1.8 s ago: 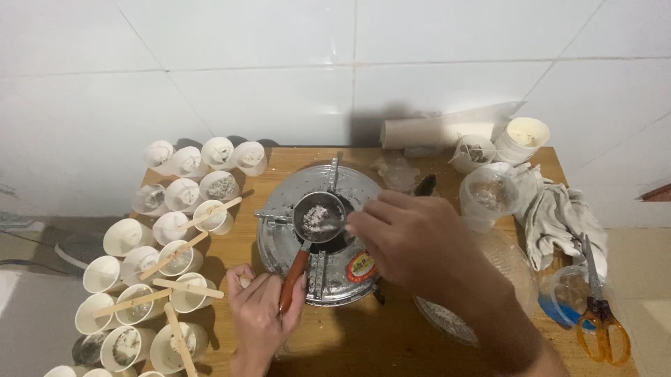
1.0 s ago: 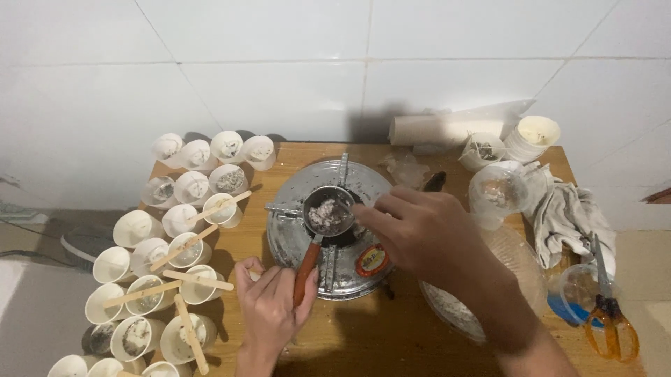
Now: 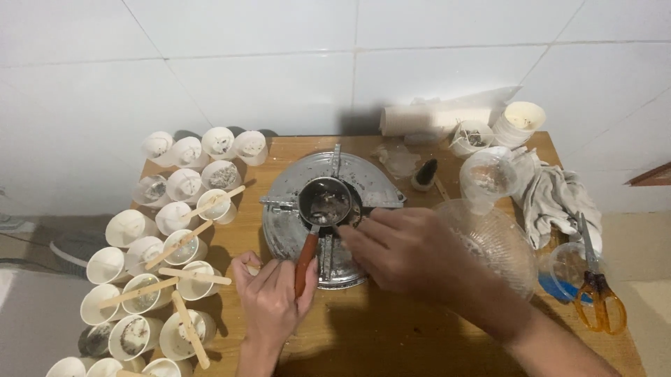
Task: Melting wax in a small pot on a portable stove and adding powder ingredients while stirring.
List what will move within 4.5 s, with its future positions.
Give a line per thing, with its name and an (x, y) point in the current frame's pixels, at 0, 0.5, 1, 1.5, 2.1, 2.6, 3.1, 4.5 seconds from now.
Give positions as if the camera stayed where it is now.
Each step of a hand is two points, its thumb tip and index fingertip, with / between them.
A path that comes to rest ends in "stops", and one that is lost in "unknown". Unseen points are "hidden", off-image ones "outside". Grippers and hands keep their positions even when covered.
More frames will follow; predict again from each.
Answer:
small metal spoon: (334, 224) (344, 213) (330, 209) (340, 196) (342, 201) (346, 179) (347, 189) (344, 196)
right hand: (347, 248)/(343, 234) (355, 221)/(355, 219) (338, 205)/(347, 211) (351, 196)/(356, 201) (356, 207)/(351, 199) (353, 179)/(372, 191) (355, 184)/(374, 191) (358, 197)/(364, 200)

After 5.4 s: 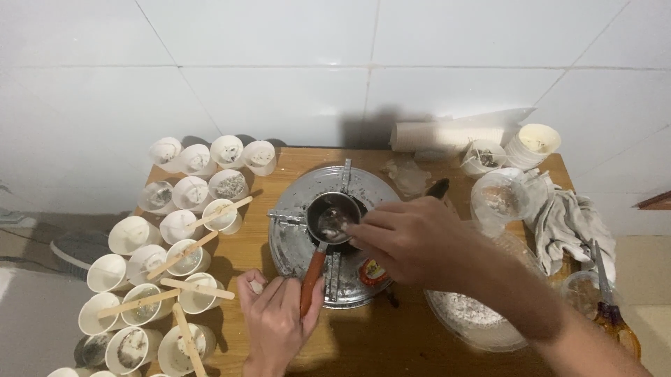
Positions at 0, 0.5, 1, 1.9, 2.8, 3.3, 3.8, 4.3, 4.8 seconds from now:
small metal spoon: (340, 229) (338, 222) (348, 227) (350, 235) (355, 230) (345, 224) (341, 223) (357, 226) (362, 222)
right hand: (354, 240)/(350, 234) (357, 238)/(351, 231) (360, 242)/(348, 230) (380, 243)/(365, 240) (365, 244)/(370, 244) (359, 231)/(362, 231) (356, 235)/(352, 227) (369, 232)/(372, 235) (379, 225)/(380, 223)

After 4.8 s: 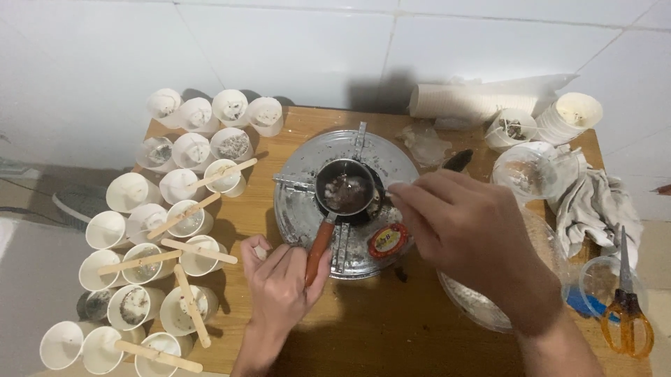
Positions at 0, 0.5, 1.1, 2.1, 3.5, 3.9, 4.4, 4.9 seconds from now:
right hand: (397, 197)/(397, 194) (389, 201)/(388, 194) (379, 217)/(381, 217) (397, 199)/(398, 204) (389, 220)/(385, 218) (389, 218)/(392, 221) (400, 196)/(412, 212) (381, 207)/(379, 206)

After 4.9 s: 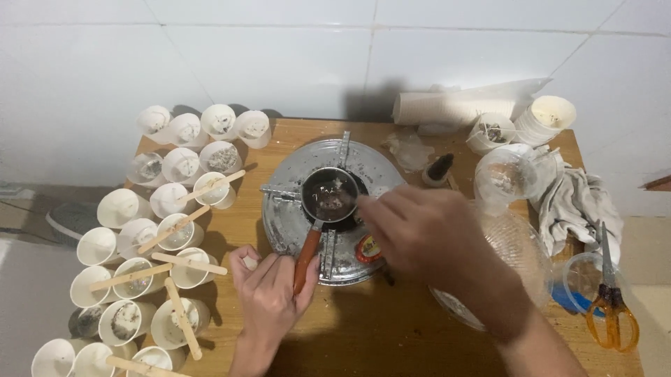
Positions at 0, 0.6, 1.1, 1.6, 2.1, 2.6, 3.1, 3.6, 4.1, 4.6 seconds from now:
right hand: (363, 212)/(362, 211) (378, 214)/(381, 225) (385, 198)/(401, 212) (386, 201)/(398, 211) (376, 210)/(385, 215) (379, 201)/(385, 205) (372, 202)/(379, 205) (380, 200)/(389, 206) (384, 204)/(392, 212) (378, 209)/(386, 215)

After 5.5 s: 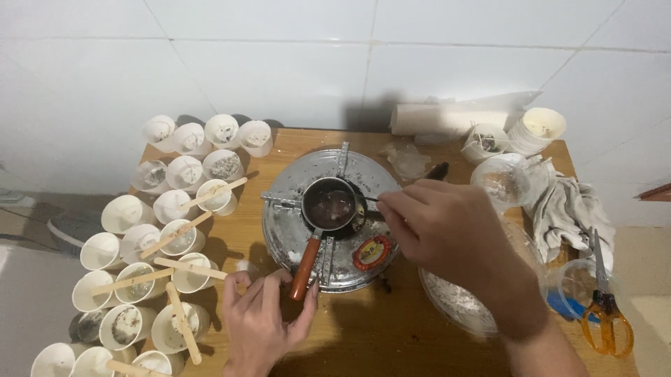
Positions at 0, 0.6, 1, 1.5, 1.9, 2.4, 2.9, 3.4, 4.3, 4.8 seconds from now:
small metal spoon: (364, 198) (361, 193) (356, 184) (355, 191) (370, 178) (378, 187) (379, 203) (364, 188) (377, 186) (381, 176)
clear plastic bowl of white powder: (481, 275) (481, 275) (481, 275) (481, 275) (481, 275) (481, 275) (484, 279) (430, 335) (204, 144) (234, 148)
left hand: (313, 283)/(289, 284) (338, 299)/(269, 243) (344, 291)/(268, 240) (351, 294)/(271, 243) (372, 339)/(357, 322) (441, 294)/(403, 338) (443, 300)/(426, 332) (374, 354)/outside (149, 186)/(175, 247) (180, 182)/(167, 244)
right hand: (383, 203)/(396, 216) (379, 202)/(379, 199) (374, 199)/(374, 189) (372, 204)/(370, 198) (397, 182)/(392, 176) (414, 176)/(408, 176) (407, 212)/(398, 203) (391, 182)/(390, 176) (412, 178)/(409, 168) (432, 149)/(421, 167)

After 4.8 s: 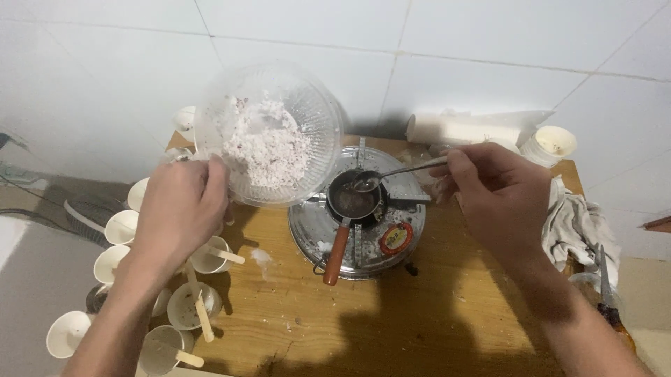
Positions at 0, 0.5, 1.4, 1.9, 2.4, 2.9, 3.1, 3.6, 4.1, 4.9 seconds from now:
small metal spoon: (404, 170) (365, 122) (354, 154) (367, 157) (390, 167) (382, 197) (376, 207) (392, 158) (370, 151) (386, 160)
clear plastic bowl of white powder: (269, 133) (287, 128) (300, 124) (299, 123) (304, 115) (301, 109) (301, 110) (312, 117) (316, 116) (322, 121)
left hand: (215, 161)/(198, 217) (240, 152)/(232, 212) (249, 157)/(248, 200) (250, 156)/(251, 195) (253, 145)/(258, 186) (251, 139)/(258, 183) (253, 139)/(254, 185) (264, 148)/(266, 187) (266, 145)/(270, 186) (276, 152)/(275, 192)
right hand: (455, 148)/(443, 164) (403, 123)/(400, 124) (386, 143)/(377, 153) (401, 146)/(391, 156) (429, 156)/(421, 167) (400, 215)/(397, 214) (397, 229)/(392, 227) (436, 156)/(430, 161) (405, 141)/(393, 157) (423, 148)/(413, 161)

